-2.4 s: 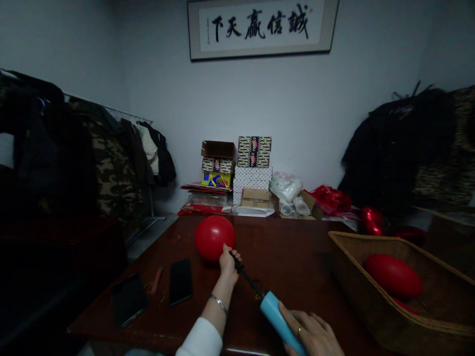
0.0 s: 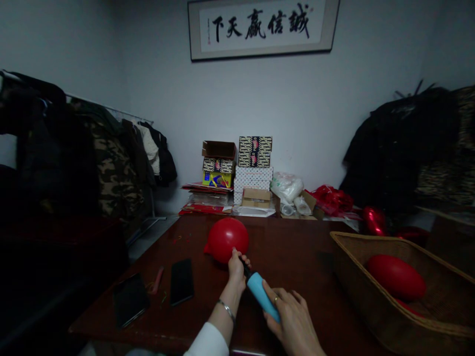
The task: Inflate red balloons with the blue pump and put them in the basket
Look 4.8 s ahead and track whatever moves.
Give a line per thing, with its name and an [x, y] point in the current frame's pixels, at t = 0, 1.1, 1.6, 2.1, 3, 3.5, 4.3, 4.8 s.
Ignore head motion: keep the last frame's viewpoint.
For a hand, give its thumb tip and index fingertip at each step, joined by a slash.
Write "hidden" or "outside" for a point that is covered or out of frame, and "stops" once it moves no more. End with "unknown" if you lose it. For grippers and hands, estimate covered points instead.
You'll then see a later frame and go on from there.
red balloon: [227, 240] [215, 236] [216, 235] [226, 241] [217, 236] [218, 237] [223, 238] [222, 236]
blue hand pump: [261, 294] [275, 313] [275, 312] [261, 294] [275, 310] [278, 313] [263, 293] [276, 311]
right hand: [274, 314]/[262, 284] [293, 348]/[279, 308] unknown

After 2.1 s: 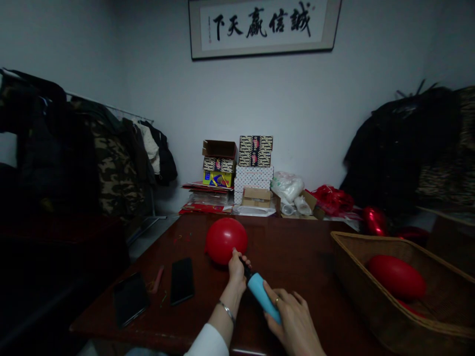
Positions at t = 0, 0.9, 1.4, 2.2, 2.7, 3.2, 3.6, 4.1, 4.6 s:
red balloon: [226, 240] [218, 235] [218, 237] [224, 237] [222, 235] [222, 238] [230, 239] [227, 243] [227, 240]
blue hand pump: [262, 294] [276, 310] [279, 312] [264, 293] [277, 311] [281, 313] [268, 298] [272, 302] [297, 319]
left hand: [235, 246]/[240, 256] [232, 241]/[236, 250] [232, 242]/[237, 250] [237, 243]/[242, 253] [233, 240]/[238, 250] [234, 243]/[239, 251] [240, 247]/[245, 258] [243, 250]/[247, 259] [238, 252]/[241, 257]
right hand: [275, 315]/[263, 284] [295, 344]/[282, 306] unknown

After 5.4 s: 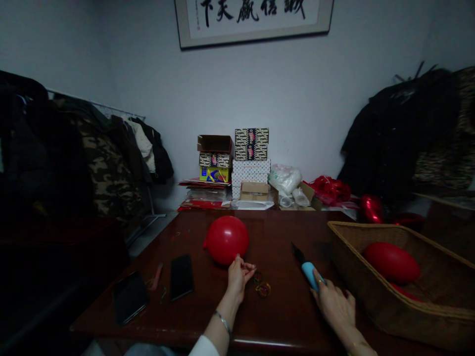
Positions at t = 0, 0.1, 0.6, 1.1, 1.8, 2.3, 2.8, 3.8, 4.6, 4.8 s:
red balloon: [227, 239] [227, 241] [249, 230] [273, 271] [236, 291] [238, 289] [236, 288] [236, 288] [233, 292] [234, 292]
blue hand pump: [314, 279] [315, 280] [321, 287] stops
left hand: [239, 254]/[243, 264] [239, 254]/[242, 264] [251, 254]/[247, 268] [248, 261]/[241, 267] [244, 267]/[243, 260] [242, 267]/[240, 263] [240, 265]/[244, 263] [238, 264]/[242, 262] stops
right hand: [318, 290]/[316, 272] [314, 287]/[315, 270] [262, 274]/[258, 243] [257, 278]/[255, 249] [247, 284]/[249, 250] [274, 283]/[275, 274] [268, 285]/[270, 274] [271, 268]/[271, 262] [247, 253]/[245, 249] [248, 255]/[247, 246]

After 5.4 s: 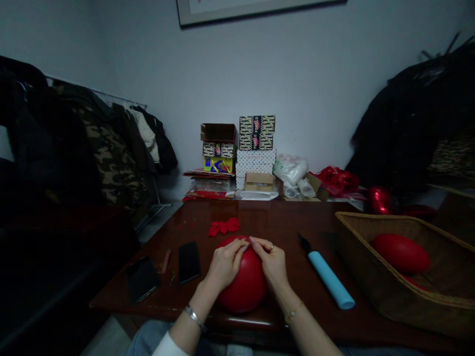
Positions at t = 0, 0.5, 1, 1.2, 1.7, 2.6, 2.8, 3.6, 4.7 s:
right hand: [255, 244]/[252, 241] [261, 243]/[258, 237] [254, 244]/[251, 241] [258, 243]/[253, 240] [255, 248]/[251, 245] [256, 247]/[253, 248] [256, 249]/[254, 245] [258, 250]/[252, 246] [255, 250]/[259, 232]

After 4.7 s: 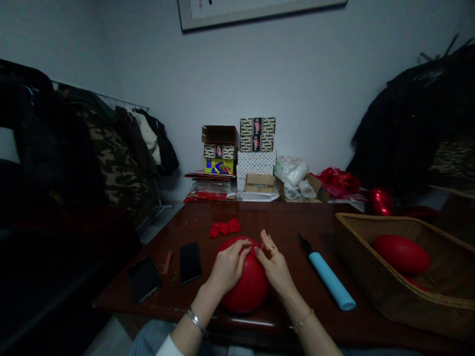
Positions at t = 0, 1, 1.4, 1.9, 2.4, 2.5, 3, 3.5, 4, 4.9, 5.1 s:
red balloon: [243, 278] [237, 279] [240, 272] [242, 275] [242, 289] [245, 287] [239, 293] [237, 292] [238, 293] [241, 295] [243, 289]
left hand: [246, 251]/[253, 245] [238, 241]/[243, 238] [244, 261]/[244, 254] [243, 272]/[244, 270] [239, 261]/[237, 260] [239, 265]/[235, 264] [230, 267]/[235, 276] [234, 256]/[236, 238] [244, 266]/[248, 251] [239, 260]/[252, 261] [233, 251]/[242, 250]
right hand: [255, 250]/[259, 232] [238, 255]/[237, 255] [240, 260]/[236, 261] [236, 272]/[238, 277] [242, 277]/[239, 278] [245, 275]/[241, 274] [248, 266]/[244, 263] [244, 265]/[241, 259] [246, 265]/[238, 261] [254, 258]/[252, 261] [252, 269]/[254, 279]

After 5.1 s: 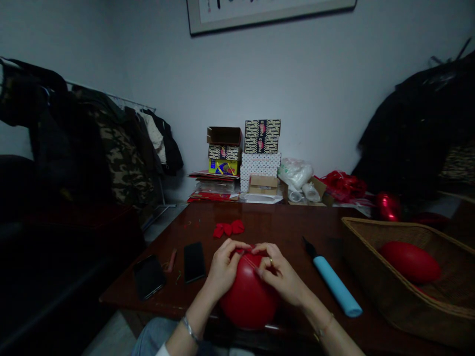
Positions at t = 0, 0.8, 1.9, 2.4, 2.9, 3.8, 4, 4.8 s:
red balloon: [249, 290] [250, 288] [249, 284] [247, 285] [247, 284] [247, 287] [247, 287] [261, 262]
left hand: [240, 251]/[249, 250] [248, 255]/[251, 251] [241, 264]/[246, 260] [236, 257]/[239, 255] [241, 264]/[245, 249] [246, 256]/[253, 246] [243, 255]/[250, 244] [258, 242]/[263, 230]
right hand: [259, 270]/[261, 280] [244, 263]/[243, 256] [248, 263]/[245, 265] [245, 262]/[244, 265] [250, 258]/[244, 253] [246, 263]/[242, 257] [247, 261]/[243, 261] [259, 280]/[271, 235]

